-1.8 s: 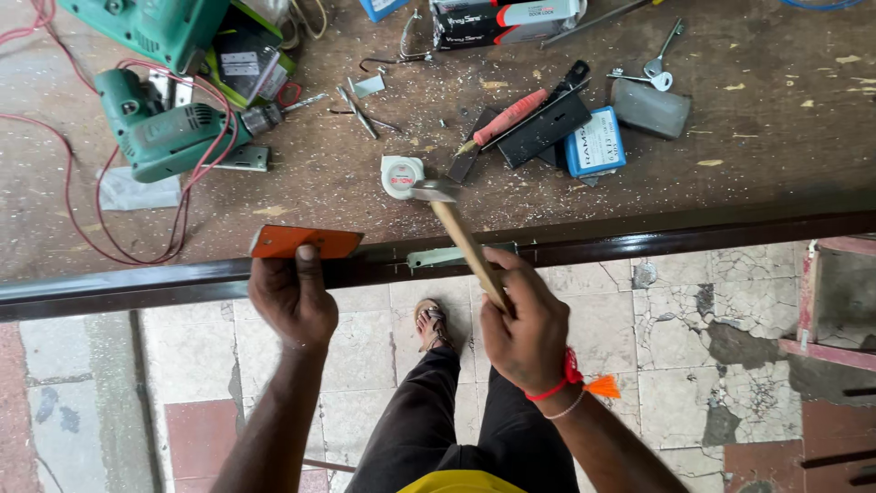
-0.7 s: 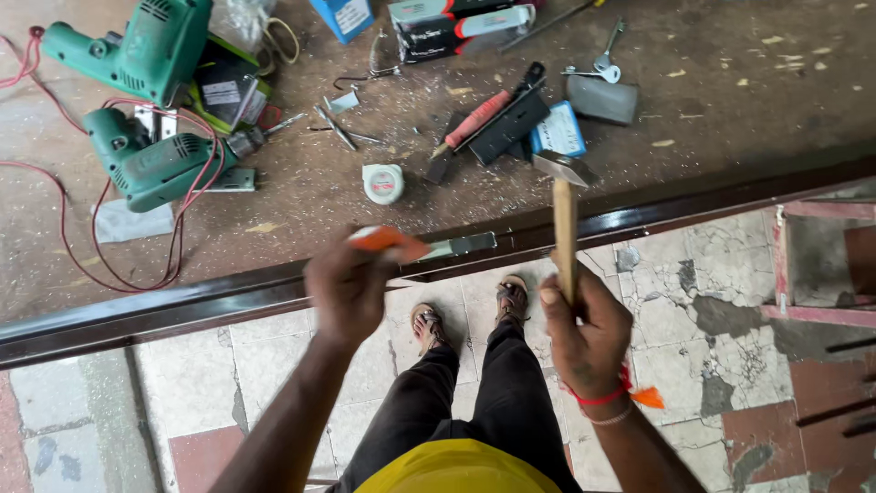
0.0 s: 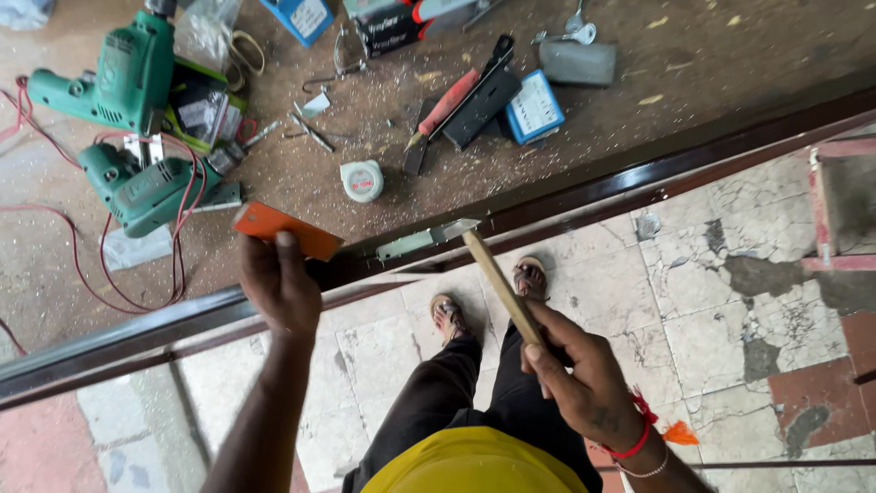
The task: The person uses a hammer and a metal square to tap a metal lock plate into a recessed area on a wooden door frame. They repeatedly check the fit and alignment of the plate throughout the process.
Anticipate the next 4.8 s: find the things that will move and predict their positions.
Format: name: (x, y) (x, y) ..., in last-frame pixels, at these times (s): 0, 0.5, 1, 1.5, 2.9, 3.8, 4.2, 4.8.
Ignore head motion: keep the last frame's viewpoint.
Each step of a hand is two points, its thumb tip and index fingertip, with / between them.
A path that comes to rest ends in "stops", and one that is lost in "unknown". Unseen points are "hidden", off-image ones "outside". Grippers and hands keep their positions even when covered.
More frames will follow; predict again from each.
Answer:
wooden-handled hammer: (497, 282) (468, 305) (488, 300) (496, 322) (500, 410) (476, 349) (516, 431) (573, 308)
flat orange metal blade: (287, 231) (280, 237) (379, 304) (398, 308) (399, 291) (397, 288) (398, 288) (342, 240)
left hand: (282, 233)/(285, 222) (290, 242)/(275, 233) (379, 288)/(367, 305) (408, 301)/(396, 313) (404, 287)/(397, 288) (404, 282)/(396, 287) (400, 282)/(391, 288) (360, 239)/(342, 237)
right hand: (532, 347)/(520, 302) (496, 368)/(485, 320) (510, 368)/(502, 318) (515, 386)/(511, 334) (512, 387)/(513, 366) (503, 345)/(523, 341) (502, 373)/(524, 361) (553, 325)/(554, 312)

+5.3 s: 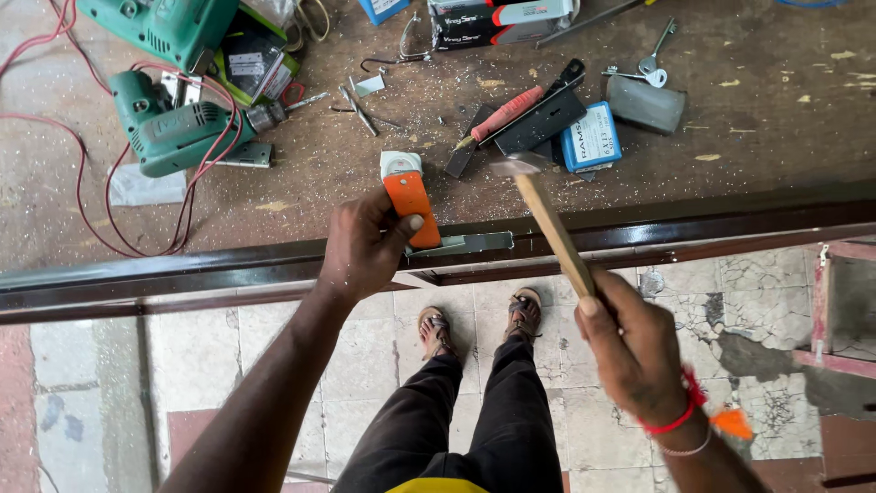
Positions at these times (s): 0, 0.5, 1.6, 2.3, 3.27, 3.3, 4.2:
wooden-handled hammer: (556, 233) (566, 300) (558, 318) hidden (558, 297) (556, 296) (546, 308)
flat orange metal blade: (412, 210) (458, 229) (470, 241) (467, 240) (348, 215) (345, 212) (470, 248)
left hand: (415, 219)/(409, 208) (463, 237)/(464, 225) (475, 243)/(465, 229) (470, 241)/(460, 237) (349, 215)/(346, 210) (346, 214)/(343, 209) (484, 246)/(477, 243)
right hand: (589, 299)/(570, 275) (577, 364)/(547, 337) (584, 376)/(547, 347) (576, 369)/(545, 349) (562, 365)/(546, 336) (560, 364)/(544, 335) (563, 370)/(546, 342)

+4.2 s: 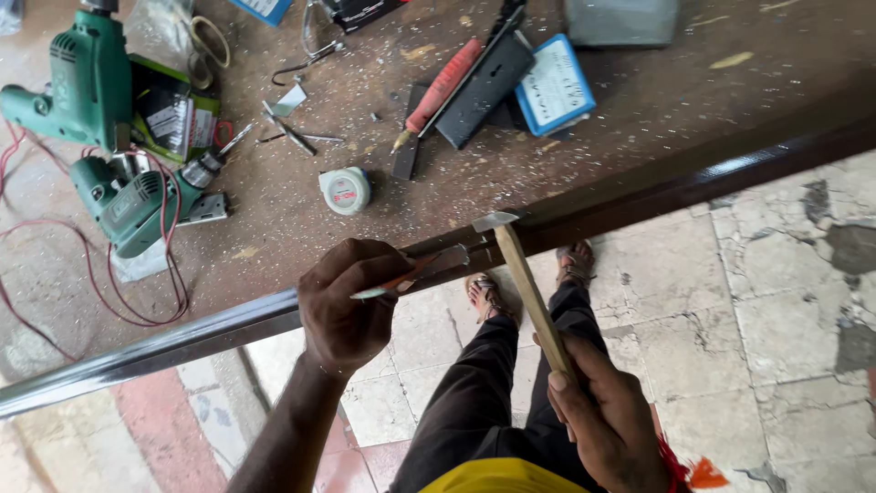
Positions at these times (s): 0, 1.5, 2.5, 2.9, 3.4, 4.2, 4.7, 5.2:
wooden-handled hammer: (532, 301) (497, 321) (559, 286) (532, 293) (563, 299) (565, 304) (473, 323) (482, 312)
flat orange metal blade: (397, 281) (410, 249) (403, 258) (405, 255) (401, 262) (401, 258) (393, 255) (390, 258)
left hand: (413, 273)/(405, 271) (415, 257)/(397, 242) (416, 259)/(406, 258) (413, 260)/(397, 262) (412, 264)/(396, 264) (407, 267)/(399, 258) (400, 265)/(396, 263) (400, 261)/(393, 255)
right hand: (558, 376)/(541, 339) (517, 386)/(492, 372) (557, 370)/(532, 336) (525, 380)/(499, 359) (533, 384)/(511, 362) (516, 388)/(495, 370) (518, 383)/(495, 375) (499, 387)/(478, 375)

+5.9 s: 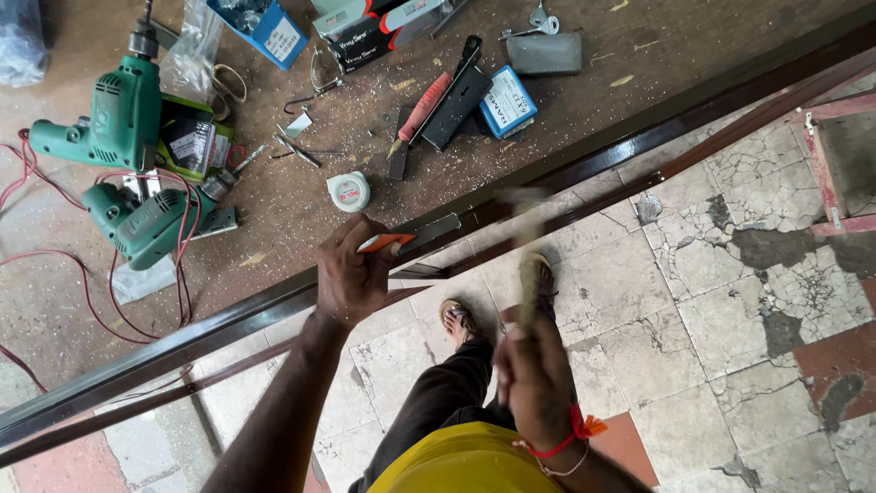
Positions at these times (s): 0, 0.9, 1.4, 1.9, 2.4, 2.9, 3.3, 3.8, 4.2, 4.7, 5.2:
wooden-handled hammer: (528, 263) (548, 243) (530, 238) (477, 278) (473, 287) (535, 245) (553, 247) (583, 248) (601, 240) (559, 221) (412, 153)
flat orange metal blade: (386, 242) (348, 226) (378, 256) (382, 258) (388, 254) (383, 251) (330, 211) (325, 136) (321, 149) (313, 169) (313, 169)
L-shaped metal try square: (409, 145) (409, 145) (409, 145) (409, 145) (409, 145) (409, 145) (409, 145) (409, 145) (372, 126) (273, 131) (331, 238)
blue plastic box lid with label: (508, 101) (508, 101) (508, 101) (508, 101) (508, 101) (508, 101) (508, 101) (508, 101) (491, 120) (464, 150) (464, 150)
red-handled screwdriver: (422, 111) (422, 111) (422, 111) (422, 111) (422, 111) (422, 111) (422, 111) (422, 111) (400, 100) (392, 96) (392, 96)
black rectangular metal case: (456, 108) (456, 108) (456, 108) (456, 108) (456, 108) (456, 108) (456, 108) (456, 108) (438, 123) (397, 133) (397, 133)
left hand: (394, 243)/(393, 237) (364, 230)/(359, 232) (386, 250)/(382, 242) (390, 253)/(381, 243) (385, 252)/(394, 241) (381, 249)/(381, 247) (332, 217)/(329, 213) (395, 167)/(371, 107) (357, 128)/(332, 110) (303, 208)/(316, 215) (403, 258)/(394, 247)
right hand: (510, 330)/(491, 328) (546, 310)/(523, 305) (540, 305)/(522, 300) (496, 333)/(473, 330) (494, 342)/(478, 351) (522, 325)/(502, 326) (544, 320)/(524, 317) (569, 314)/(552, 310) (586, 304)/(572, 300) (539, 295)/(529, 291) (395, 244)/(419, 224)

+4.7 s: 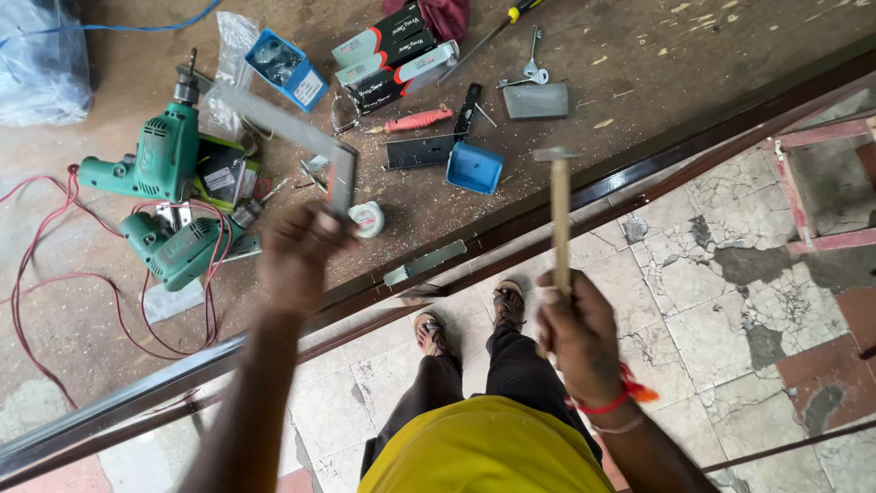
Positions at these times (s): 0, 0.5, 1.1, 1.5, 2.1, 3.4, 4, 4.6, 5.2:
wooden-handled hammer: (560, 222) (432, 166) (467, 212) (433, 193) (507, 266) (502, 268) (573, 254) (511, 272) (522, 261)
L-shaped metal try square: (322, 144) (365, 237) (352, 268) (393, 266) (388, 278) (380, 276) stops
left hand: (333, 215)/(343, 222) (419, 261)/(411, 252) (399, 257)/(394, 251) (378, 280)/(368, 264) (330, 302)/(329, 301) (331, 294)/(332, 293) (331, 298)/(330, 297) (329, 298)/(332, 296) (324, 303)/(331, 299)
right hand: (545, 285)/(535, 284) (415, 245)/(436, 228) (448, 274)/(456, 255) (424, 256)/(432, 238) (522, 319)/(496, 311) (526, 314)/(514, 337) (569, 312)/(548, 326) (528, 320)/(523, 344) (546, 303)/(535, 327)

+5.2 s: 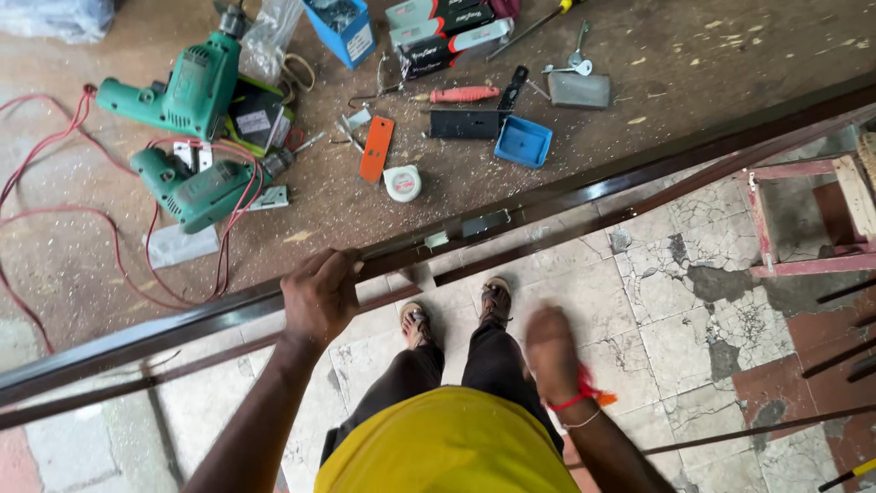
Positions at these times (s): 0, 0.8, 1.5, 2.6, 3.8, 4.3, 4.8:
wooden-handled hammer: (537, 252) (556, 237) (550, 171) (544, 157) (584, 265) (598, 272) (598, 285)
flat orange metal blade: (376, 148) (376, 148) (376, 148) (376, 148) (376, 148) (360, 143) (412, 260)
L-shaped metal try square: (424, 240) (336, 189) (302, 252) (408, 244) (311, 182) (292, 202) (292, 202)
left hand: (346, 267)/(354, 263) (288, 264)/(299, 264) (284, 330)/(297, 331) (357, 252)/(357, 251) (282, 213)/(279, 223) (354, 161)/(335, 137) (404, 239)/(404, 239)
right hand: (559, 292)/(544, 315) (558, 287)/(538, 302) (553, 212)/(542, 202) (555, 199)/(537, 203) (567, 317)/(555, 309) (582, 321)/(570, 314) (574, 336)/(561, 329)

